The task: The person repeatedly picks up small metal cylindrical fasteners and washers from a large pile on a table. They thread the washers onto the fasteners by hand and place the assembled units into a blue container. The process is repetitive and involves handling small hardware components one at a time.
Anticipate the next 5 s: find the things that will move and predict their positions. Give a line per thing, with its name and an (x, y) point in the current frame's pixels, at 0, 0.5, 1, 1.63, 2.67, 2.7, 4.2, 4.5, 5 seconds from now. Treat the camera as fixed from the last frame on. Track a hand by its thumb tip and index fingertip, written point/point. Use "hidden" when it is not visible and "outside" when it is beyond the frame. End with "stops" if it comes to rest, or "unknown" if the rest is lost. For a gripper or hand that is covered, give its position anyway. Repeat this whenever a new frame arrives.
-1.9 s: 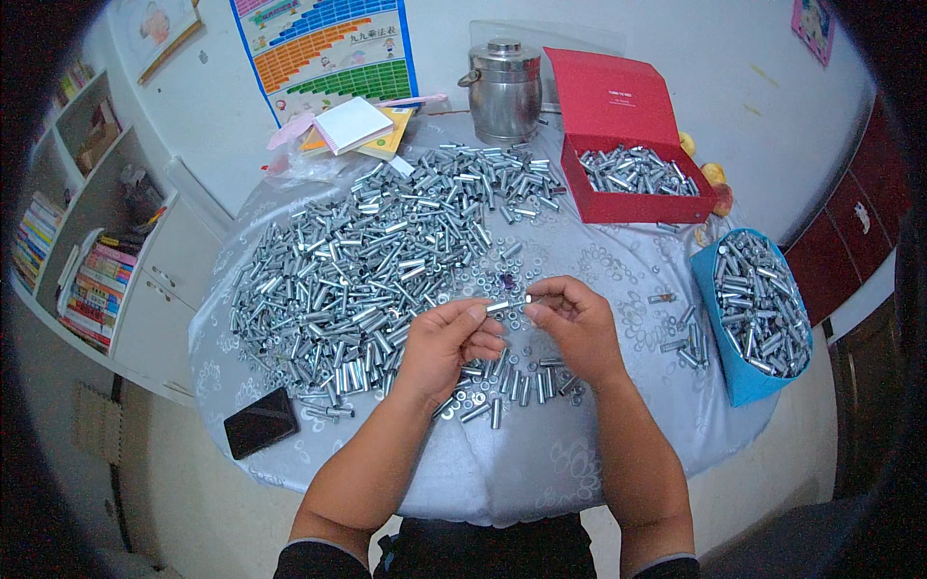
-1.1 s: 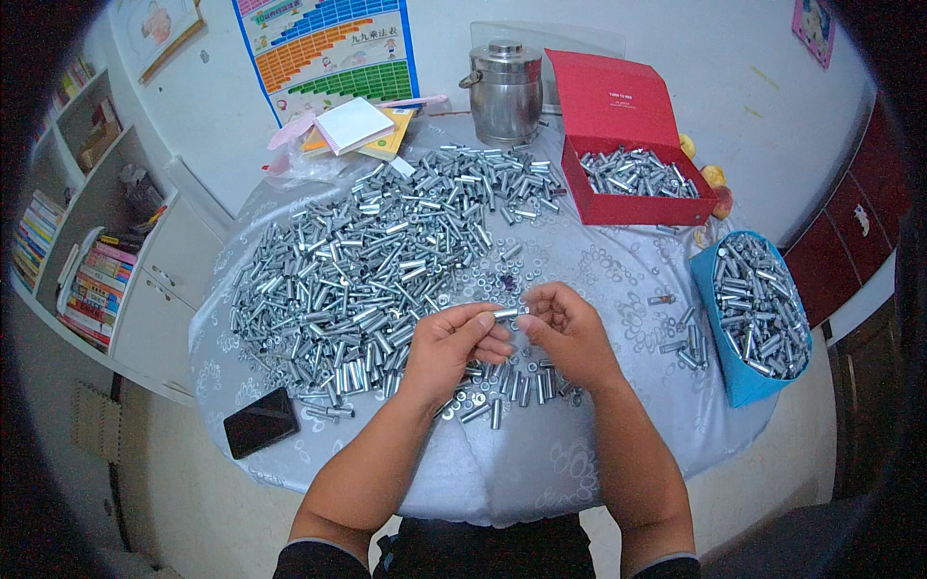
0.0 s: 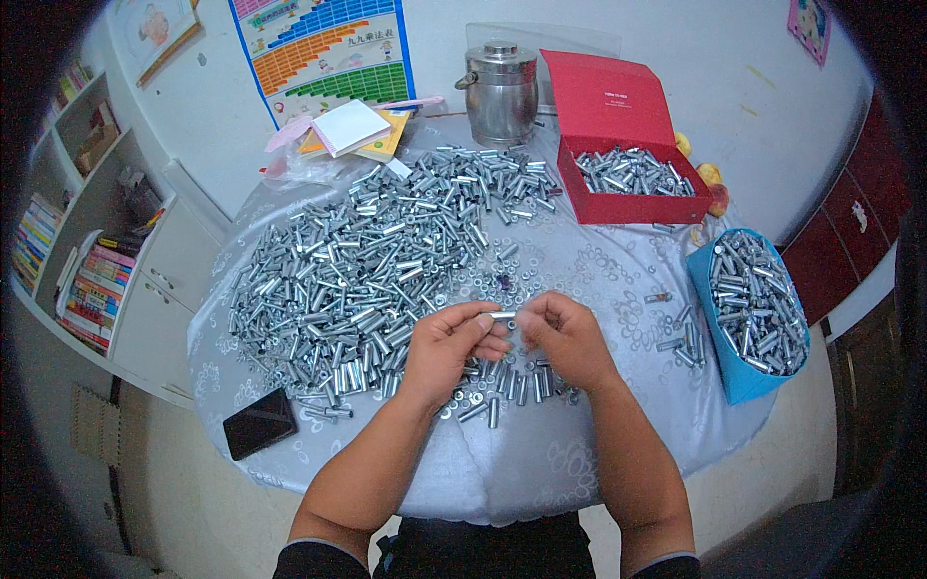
silver metal anchor sleeve: hidden hidden hidden hidden hidden hidden (473, 350) (502, 301) (504, 302)
silver threaded bolt: hidden hidden hidden hidden hidden hidden hidden (455, 302) (466, 323)
left hand: (486, 319)/(498, 309) (494, 328)/(502, 310) (493, 328)/(499, 311) (494, 327)/(499, 308) (467, 310)/(467, 299) (465, 308)/(464, 297) (431, 327)/(427, 313) (453, 313)/(459, 294) (475, 327)/(482, 309)
right hand: (524, 314)/(523, 322) (527, 308)/(525, 313) (526, 312)/(523, 320) (519, 331)/(521, 339) (552, 302)/(552, 302) (545, 306)/(546, 305) (476, 355)/(484, 342) (499, 320)/(496, 296) (508, 311)/(513, 290)

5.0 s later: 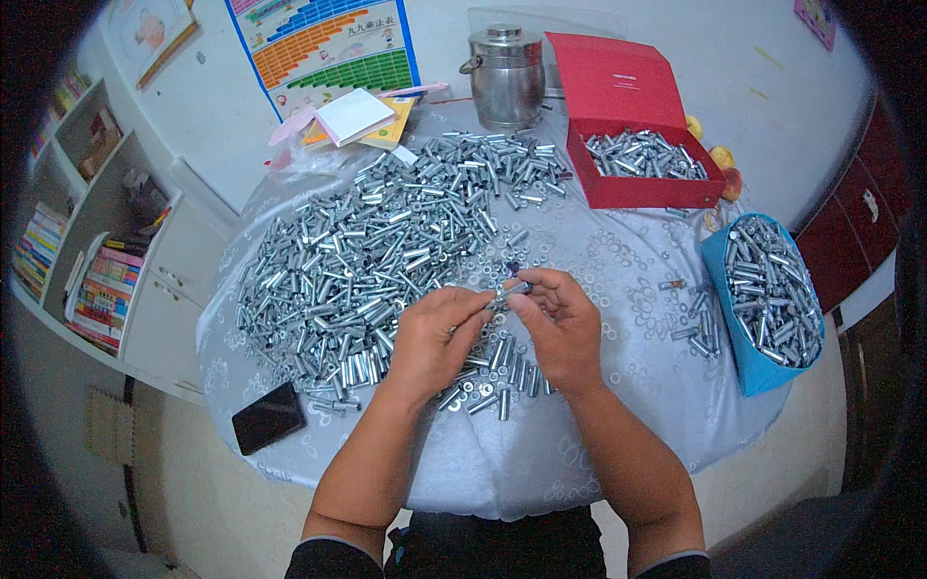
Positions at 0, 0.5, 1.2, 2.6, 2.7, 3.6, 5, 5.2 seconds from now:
silver metal anchor sleeve: (514, 289) (507, 295) (514, 303) (484, 283) (486, 283) (493, 290) stops
small silver washer: hidden hidden hidden hidden hidden (556, 282) (539, 285) (531, 287)
left hand: (484, 317)/(491, 297) (480, 315)/(487, 290) (504, 311)/(510, 299) (469, 291)/(477, 282) (470, 291)/(478, 282) (478, 295)/(485, 287) stops
right hand: (518, 299)/(523, 277) (514, 304)/(515, 286) (532, 293)/(540, 312) (582, 284)/(583, 276) (578, 287)/(580, 279) (561, 291)/(558, 283) (548, 294)/(549, 282) (540, 298)/(543, 285)

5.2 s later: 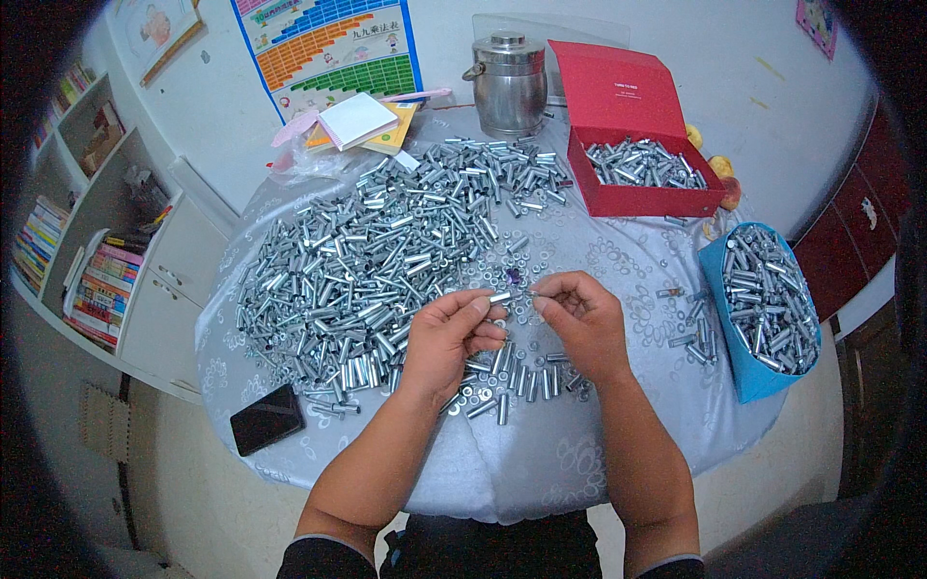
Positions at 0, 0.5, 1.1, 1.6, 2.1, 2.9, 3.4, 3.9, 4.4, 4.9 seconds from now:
silver metal anchor sleeve: (498, 298) (498, 296) (499, 299) (504, 303) (510, 308) (477, 286) (489, 298) (507, 305) (511, 306) (485, 292)
left hand: (480, 301)/(490, 293) (479, 301)/(488, 291) (482, 300)/(492, 293) (484, 304)/(500, 301) (488, 308)/(508, 308) (458, 290)/(474, 289) (472, 299)/(489, 299) (486, 306)/(503, 305) (489, 307)/(508, 307) (469, 293)/(484, 296)
right hand: (540, 305)/(543, 291) (554, 291)/(550, 285) (555, 288)/(552, 307) (536, 301)/(535, 324) (536, 303)/(535, 323) (556, 302)/(558, 292) (544, 299)/(545, 296) (540, 297)/(534, 293) (532, 305)/(531, 295) (518, 325)/(528, 314)

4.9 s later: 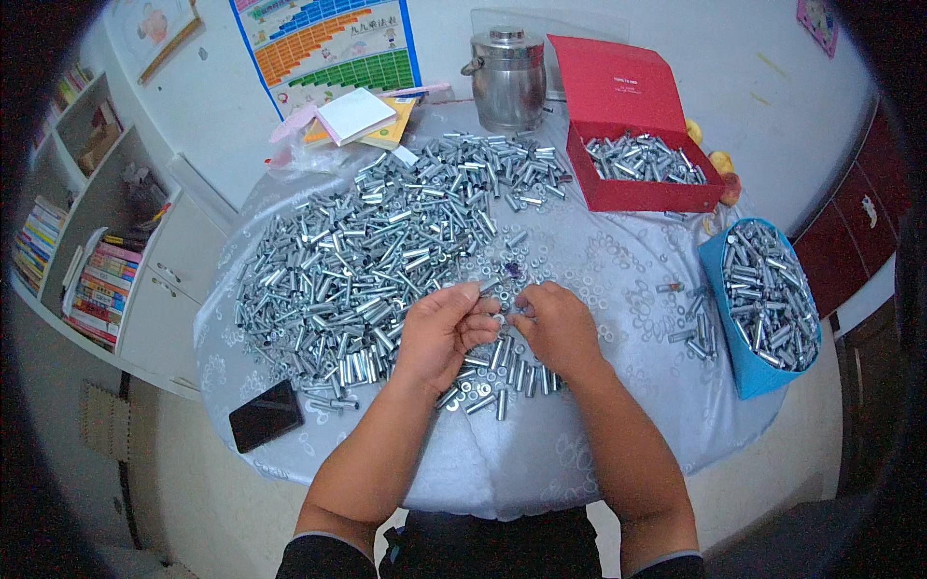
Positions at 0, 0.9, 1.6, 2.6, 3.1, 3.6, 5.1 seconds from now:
silver metal anchor sleeve: (484, 287) (499, 294) (503, 297) (507, 300) (510, 301) (510, 302) (689, 344)
left hand: (468, 288)/(482, 291) (480, 296)/(493, 294) (483, 299)/(497, 298) (491, 303)/(503, 297) (492, 303)/(504, 299) (493, 305)/(504, 299) (593, 340)/(597, 331)
right hand: (517, 321)/(528, 309) (532, 294)/(531, 281) (532, 300)/(528, 283) (532, 293)/(529, 308) (538, 290)/(537, 313) (535, 296)/(534, 314) (688, 351)/(689, 335)

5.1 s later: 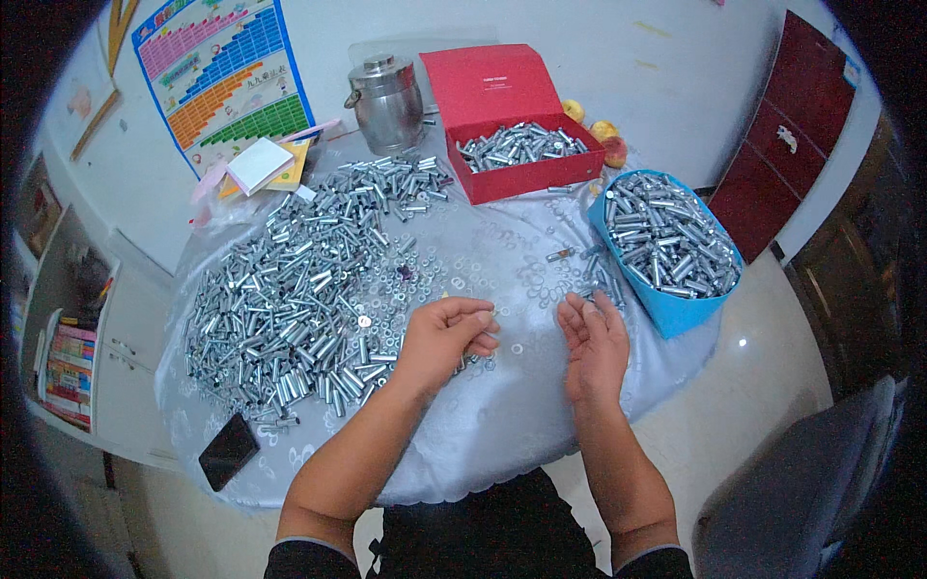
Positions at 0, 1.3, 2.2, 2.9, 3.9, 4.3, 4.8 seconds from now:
silver metal anchor sleeve: hidden (411, 351) hidden (380, 308) (378, 305) (376, 302) (384, 314)
silver threaded bolt: hidden hidden hidden (418, 280) (404, 297) (389, 305) hidden
left hand: (486, 315)/(492, 307) (414, 361)/(401, 352) (338, 307)/(330, 295) (376, 313)/(381, 292) (369, 309)/(380, 296) (359, 305)/(372, 296) (379, 309)/(390, 301)
right hand: (589, 305)/(591, 292) (430, 293)/(435, 293) (358, 306)/(369, 299) (428, 273)/(432, 260) (421, 287)/(423, 273) (399, 315)/(396, 302) (404, 313)/(410, 300)

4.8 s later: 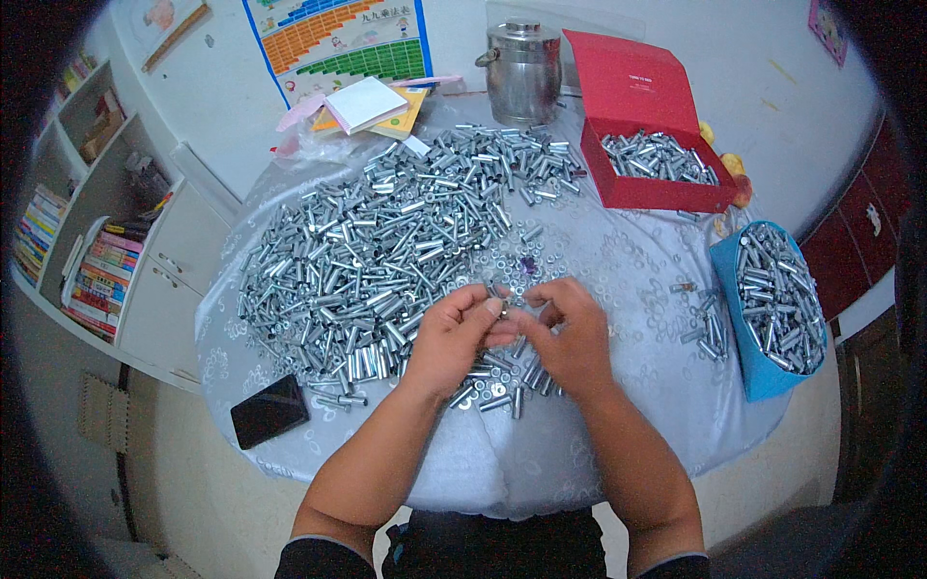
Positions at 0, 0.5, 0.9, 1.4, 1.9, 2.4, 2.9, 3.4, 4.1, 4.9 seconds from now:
silver metal anchor sleeve: (497, 308) (483, 279) (482, 277) (488, 280) (490, 280) (487, 279) (488, 280) (488, 279) (489, 280) (509, 295)
left hand: (493, 302)/(504, 294) (478, 294)/(477, 287) (470, 288)/(471, 279) (475, 292)/(477, 281) (476, 291)/(478, 282) (474, 290)/(476, 282) (474, 291)/(477, 284) (474, 290)/(479, 283) (474, 290)/(479, 281) (489, 301)/(498, 298)
right hand: (523, 314)/(533, 301) (544, 310)/(544, 301) (527, 314)/(526, 309) (524, 323)/(523, 312) (518, 323)/(526, 318) (540, 312)/(538, 308) (532, 322)/(534, 323) (511, 336)/(515, 315) (511, 331)/(517, 322) (547, 281)/(539, 277)

